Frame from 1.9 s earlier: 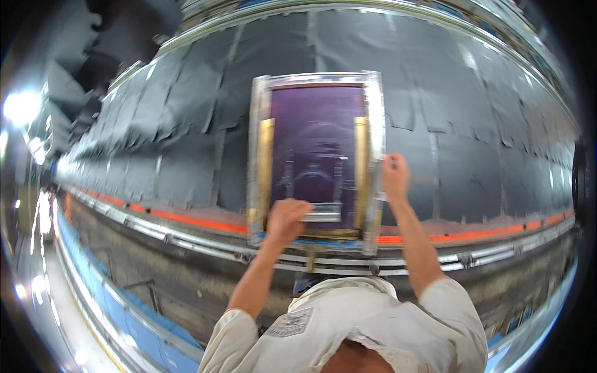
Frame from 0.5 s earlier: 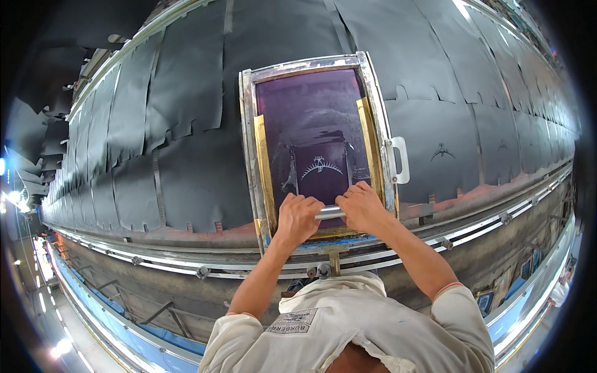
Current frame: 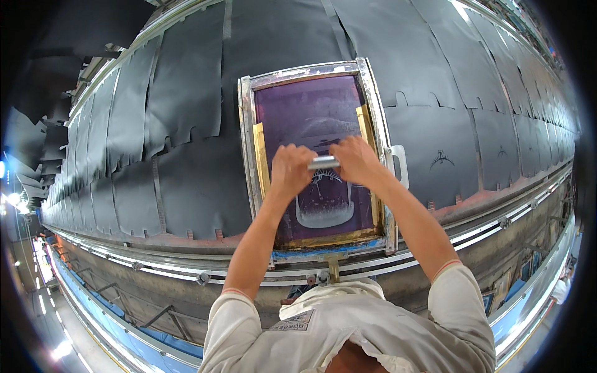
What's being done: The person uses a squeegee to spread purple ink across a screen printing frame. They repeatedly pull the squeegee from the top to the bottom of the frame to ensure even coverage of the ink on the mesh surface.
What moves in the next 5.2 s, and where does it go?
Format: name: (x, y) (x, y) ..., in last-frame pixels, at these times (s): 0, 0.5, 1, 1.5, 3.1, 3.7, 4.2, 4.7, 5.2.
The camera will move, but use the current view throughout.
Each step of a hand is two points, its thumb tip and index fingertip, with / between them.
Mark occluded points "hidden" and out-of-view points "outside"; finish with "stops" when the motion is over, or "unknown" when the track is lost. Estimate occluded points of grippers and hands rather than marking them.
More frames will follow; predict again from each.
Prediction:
metal-handled squeegee: (323, 162) (325, 168) (322, 153) (323, 186) (268, 168) (275, 193) (271, 143) (277, 203) (270, 141)
screen printing frame with purple mesh: (316, 158) (316, 158) (316, 158) (317, 163) (262, 153) stops
left hand: (313, 166)/(314, 161) (316, 175)/(315, 170) (316, 160)/(312, 156) (316, 192)/(314, 184) (261, 169)/(260, 161) (267, 195)/(265, 191) (263, 148)/(259, 146) (266, 205)/(266, 197) (266, 150)/(259, 145)
right hand: (340, 167)/(338, 158) (342, 175)/(341, 167) (337, 161)/(338, 154) (369, 161)/(375, 147) (312, 144)/(320, 136) (292, 195)/(292, 189) (284, 149)/(285, 142) (293, 205)/(292, 197) (283, 148)/(286, 141)

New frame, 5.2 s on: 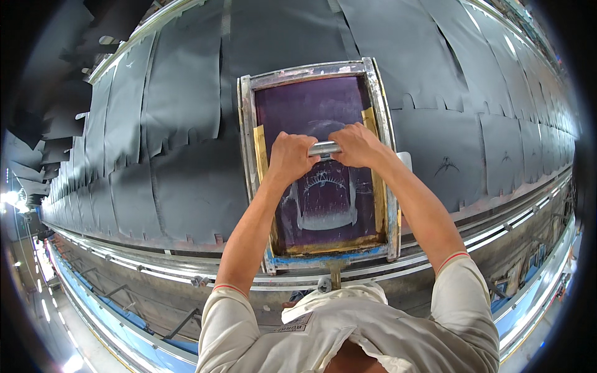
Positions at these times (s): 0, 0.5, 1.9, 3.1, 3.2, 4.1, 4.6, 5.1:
metal-handled squeegee: (323, 148) (332, 218) (333, 223) (330, 186) (327, 157) (327, 146) (330, 191) (323, 162)
left hand: (319, 158)/(311, 153) (322, 221)/(321, 217) (325, 225)/(328, 217) (321, 193)/(320, 185) (319, 163)/(317, 156) (319, 156)/(314, 148) (321, 196)/(320, 190) (315, 167)/(313, 160)
right hand: (336, 156)/(338, 148) (338, 233)/(339, 207) (399, 143)/(402, 147) (347, 192)/(346, 185) (343, 161)/(343, 155) (342, 153)/(342, 146) (346, 195)/(344, 189) (399, 144)/(404, 143)

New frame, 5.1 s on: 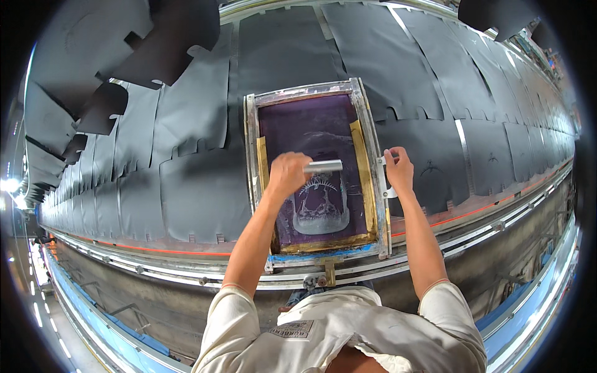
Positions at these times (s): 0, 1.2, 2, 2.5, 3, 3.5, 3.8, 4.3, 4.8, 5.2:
metal-handled squeegee: (317, 167) (342, 220) (284, 229) (326, 205) (318, 157) (323, 210) (318, 154) (324, 221) (325, 199) (336, 232)
left hand: (310, 172)/(308, 165) (340, 216)/(347, 217) (286, 236)/(280, 236) (319, 210)/(321, 200) (310, 163)/(309, 156) (309, 211)/(315, 203) (309, 161)/(307, 156) (312, 220)/(316, 214) (307, 209)/(319, 194) (325, 241)/(329, 227)
right hand: (386, 151)/(391, 151) (383, 153)/(386, 153) (384, 153)/(385, 153) (385, 152)/(386, 152) (325, 164)/(331, 153) (338, 211)/(337, 203) (330, 158)/(330, 153) (332, 229)/(332, 210) (387, 152)/(390, 156) (398, 157)/(397, 164)

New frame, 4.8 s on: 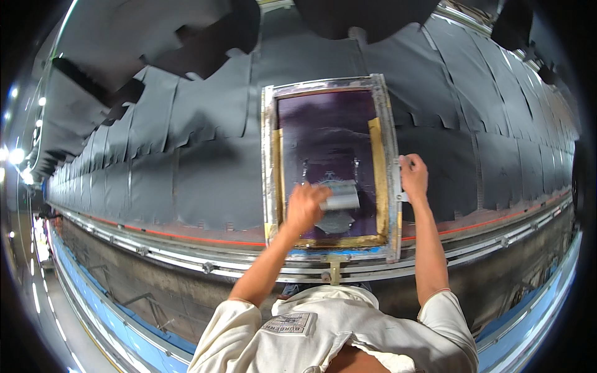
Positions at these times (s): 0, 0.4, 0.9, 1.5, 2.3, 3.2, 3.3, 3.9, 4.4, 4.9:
metal-handled squeegee: (335, 198) (345, 232) (343, 227) (332, 153) (332, 174) (328, 151) (328, 185) (333, 162) (357, 248) (351, 254)
screen printing frame with purple mesh: (330, 165) (336, 172) (335, 166) (323, 151) (323, 151) (323, 151) (323, 151) (326, 158) (335, 173) (336, 166)
left hand: (316, 206)/(329, 192) (332, 241)/(338, 227) (331, 232)/(331, 220) (322, 160)/(323, 150) (313, 178)/(323, 165) (318, 159)/(317, 150) (315, 189)/(316, 180) (319, 167)/(326, 155) (343, 260)/(355, 244) (335, 260)/(349, 247)
right hand: (401, 157)/(403, 161) (412, 163)/(410, 170) (415, 157)/(415, 161) (347, 156)/(346, 149) (348, 175)/(344, 163) (339, 156)/(342, 150) (342, 187)/(342, 181) (402, 146)/(404, 150) (416, 167)/(416, 169) (418, 159)/(418, 161)

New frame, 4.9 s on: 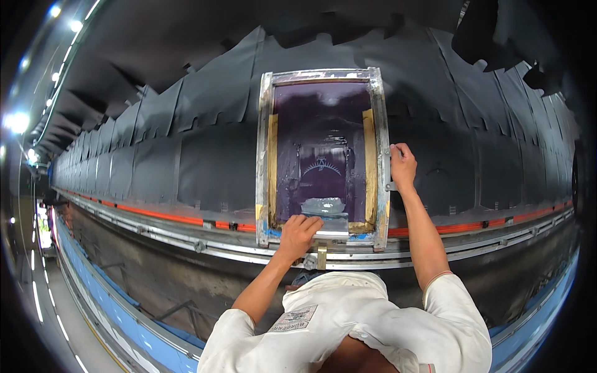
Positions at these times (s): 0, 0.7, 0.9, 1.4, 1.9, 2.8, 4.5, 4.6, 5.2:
metal-handled squeegee: (324, 229) (312, 128) (311, 171) (310, 124) (307, 175) (308, 184) (330, 192) (329, 179) (315, 170)
screen printing frame with purple mesh: (323, 156) (313, 146) (313, 146) (313, 146) (313, 146) (313, 146) (324, 154) (323, 155) (315, 151)
left hand: (310, 235)/(321, 222) (306, 133)/(306, 127) (301, 172)/(305, 165) (302, 126)/(304, 121) (293, 181)/(299, 170) (300, 184)/(301, 177) (324, 192)/(325, 184) (322, 181)/(322, 174) (299, 172)/(303, 168)
right hand: (392, 146)/(393, 148) (323, 135)/(325, 128) (324, 174)/(324, 166) (321, 130)/(321, 124) (321, 179)/(319, 170) (322, 188)/(321, 181) (391, 146)/(393, 144) (387, 142)/(391, 139) (325, 171)/(323, 166)

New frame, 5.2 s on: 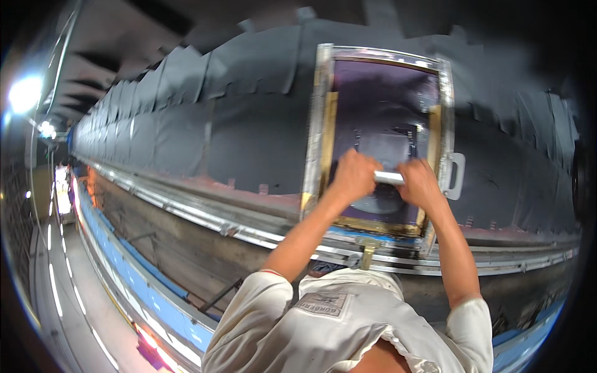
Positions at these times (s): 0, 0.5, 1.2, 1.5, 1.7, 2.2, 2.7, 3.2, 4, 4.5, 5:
metal-handled squeegee: (387, 178) (389, 129) (389, 145) (393, 111) (392, 122) (384, 199) (384, 203) (386, 222) (394, 144) (392, 199) (393, 195)
screen printing frame with purple mesh: (380, 146) (380, 146) (380, 146) (380, 146) (380, 146) (380, 146) (382, 146) (379, 151) (391, 153) stops
left hand: (367, 178)/(373, 173) (380, 136)/(380, 131) (378, 149)/(378, 144) (384, 117)/(380, 110) (384, 129)/(381, 123) (373, 200)/(374, 194) (364, 217)/(384, 202) (371, 226)/(383, 217) (385, 152)/(380, 145) (378, 198)/(382, 192) (377, 194)/(386, 187)
right hand: (399, 182)/(398, 175) (400, 142)/(403, 134) (403, 155)/(402, 146) (405, 121)/(405, 114) (402, 133)/(403, 127) (428, 185)/(437, 169) (465, 154)/(465, 156) (459, 162)/(457, 160) (405, 155)/(409, 145) (405, 203)/(407, 196) (409, 197)/(407, 188)

